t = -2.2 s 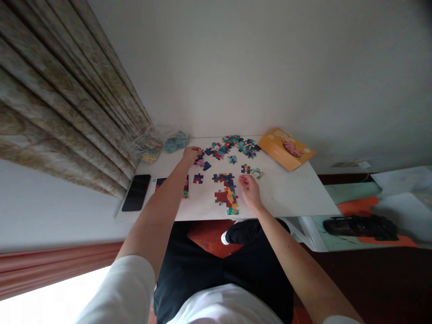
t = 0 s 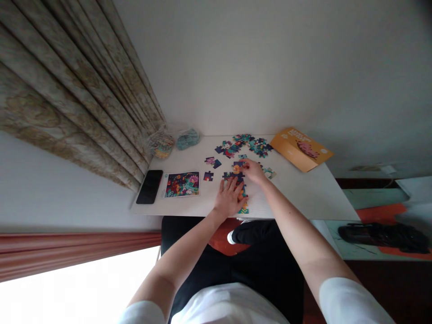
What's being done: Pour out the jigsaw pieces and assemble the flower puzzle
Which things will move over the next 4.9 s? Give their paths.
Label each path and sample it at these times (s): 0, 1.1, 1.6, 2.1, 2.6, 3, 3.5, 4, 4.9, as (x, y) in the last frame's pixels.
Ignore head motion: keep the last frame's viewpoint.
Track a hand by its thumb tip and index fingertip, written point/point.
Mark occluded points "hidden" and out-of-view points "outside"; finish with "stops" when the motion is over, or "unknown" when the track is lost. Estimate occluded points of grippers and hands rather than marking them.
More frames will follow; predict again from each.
left hand: (247, 197)/(243, 183) (249, 208)/(245, 188) (243, 210)/(241, 194) (242, 209)/(241, 194) (236, 198)/(235, 183) (237, 198)/(236, 184) (236, 197)/(236, 185) (236, 196)/(236, 184) (233, 195)/(234, 187)
right hand: (239, 168)/(238, 163) (241, 175)/(238, 171) (237, 180)/(235, 172) (238, 185)/(236, 177) (246, 174)/(243, 173) (245, 143)/(245, 140) (241, 146)/(238, 143) (257, 149)/(260, 141) (261, 156)/(261, 151)

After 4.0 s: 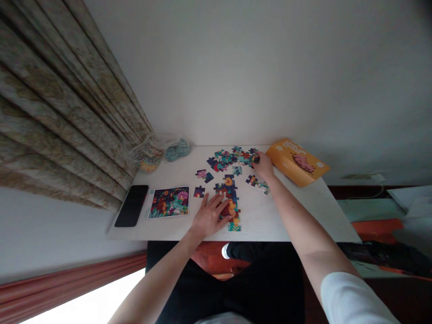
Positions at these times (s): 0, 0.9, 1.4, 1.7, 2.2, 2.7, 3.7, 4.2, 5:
purple puzzle piece with red patch: (199, 192) (199, 192) (199, 192) (199, 192) (199, 192) (201, 192) (205, 198) stops
left hand: (230, 216)/(230, 202) (227, 215)/(228, 205) (235, 218)/(233, 200) (240, 217)/(238, 199) (239, 214)/(237, 199) (202, 195)/(201, 184) (204, 201)/(205, 193) (203, 198)/(205, 191) (201, 178)/(203, 171)
right hand: (252, 160)/(254, 152) (256, 168)/(255, 163) (254, 189)/(256, 180) (260, 181)/(258, 176) (259, 182)/(253, 177) (259, 181)/(259, 176) stops

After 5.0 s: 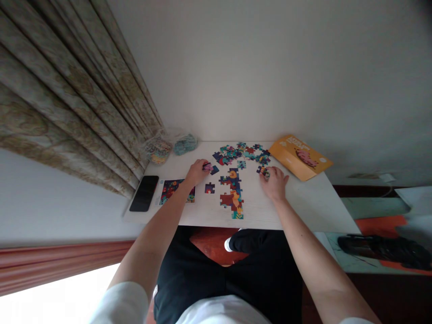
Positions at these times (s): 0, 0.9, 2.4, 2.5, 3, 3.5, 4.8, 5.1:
pink flower puzzle piece: (207, 167) (239, 201) (265, 190) stops
reddish-brown puzzle piece: hidden hidden hidden (258, 147) (252, 148) (244, 173) (230, 198) (231, 197)
left hand: (206, 170)/(208, 164) (235, 203)/(242, 189) (236, 210)/(238, 197) (236, 209)/(238, 197) (230, 205)/(228, 209) (221, 198)/(222, 195) (231, 204)/(226, 195) (235, 205)/(226, 196)
right hand: (263, 174)/(265, 169) (242, 201)/(242, 196) (258, 172)/(253, 169) (255, 161)/(251, 158) (249, 153)/(250, 146) (239, 173)/(240, 166) (233, 201)/(231, 192) (234, 201)/(231, 191)

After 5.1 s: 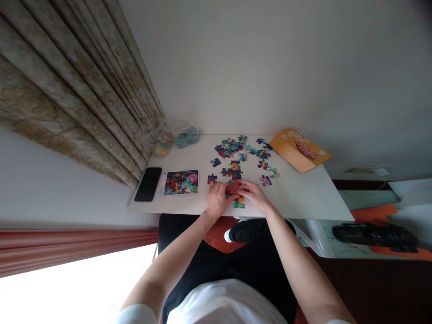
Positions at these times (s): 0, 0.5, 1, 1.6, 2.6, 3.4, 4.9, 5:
reddish-brown puzzle piece: (233, 187) (233, 188) (227, 180) (228, 180) (229, 181) hidden (228, 179) (228, 179)
left hand: (236, 195)/(228, 187) (232, 195)/(234, 182) (225, 183)/(228, 177) (228, 184)/(230, 179) (228, 184)/(230, 181) (227, 186)/(234, 179) (220, 176)/(226, 173) (221, 175)/(226, 173)
right hand: (236, 191)/(233, 182) (237, 189)/(232, 183) (250, 178)/(248, 177) (239, 184)/(235, 179) (239, 184)/(234, 179) (240, 184)/(235, 180) (231, 189)/(227, 184) (231, 189)/(227, 184)

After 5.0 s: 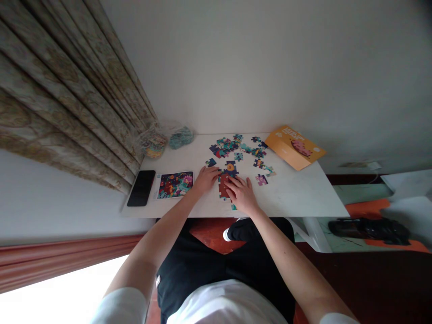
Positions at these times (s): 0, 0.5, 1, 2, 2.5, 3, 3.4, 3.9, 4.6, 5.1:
left hand: (216, 176)/(222, 173) (222, 176)/(224, 173) (236, 194)/(233, 179) (242, 193)/(235, 176) (240, 191)/(237, 181) (241, 190)/(238, 177) (233, 192)/(233, 183) (219, 191)/(222, 184) (218, 168)/(218, 161) (215, 169)/(218, 163)
right hand: (228, 190)/(223, 184) (228, 190)/(223, 185) (247, 182)/(241, 177) (246, 180)/(244, 179) (244, 181)/(241, 180) (244, 181)/(242, 180) (244, 180)/(242, 180) (230, 188)/(229, 180) (227, 190)/(226, 186) (258, 159)/(259, 156)

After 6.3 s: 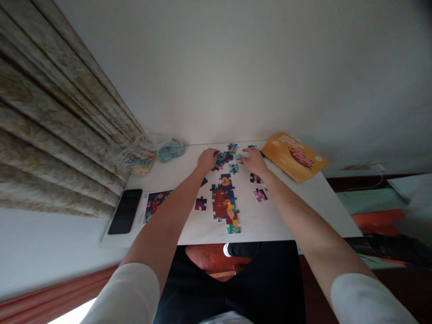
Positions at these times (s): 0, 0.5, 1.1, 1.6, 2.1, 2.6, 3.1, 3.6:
teal and red puzzle piece: (211, 166) (211, 166) (211, 166) (214, 163) (224, 204) (226, 213) (214, 208) (208, 218)
teal and dark patterned puzzle piece: (216, 155) (200, 157) (198, 156) stops
left hand: (216, 156)/(218, 153) (198, 158)/(202, 158) (209, 162)/(206, 157) (215, 162)/(218, 162) (224, 207)/(228, 202) (224, 223)/(226, 205) (214, 217)/(211, 206) (208, 226)/(207, 215)
right hand: (241, 158)/(242, 152) (233, 152)/(233, 145) (229, 156)/(227, 150) (230, 170)/(229, 170) (227, 206)/(227, 205) (228, 212)/(224, 203) (242, 201)/(238, 198) (228, 215)/(226, 204)

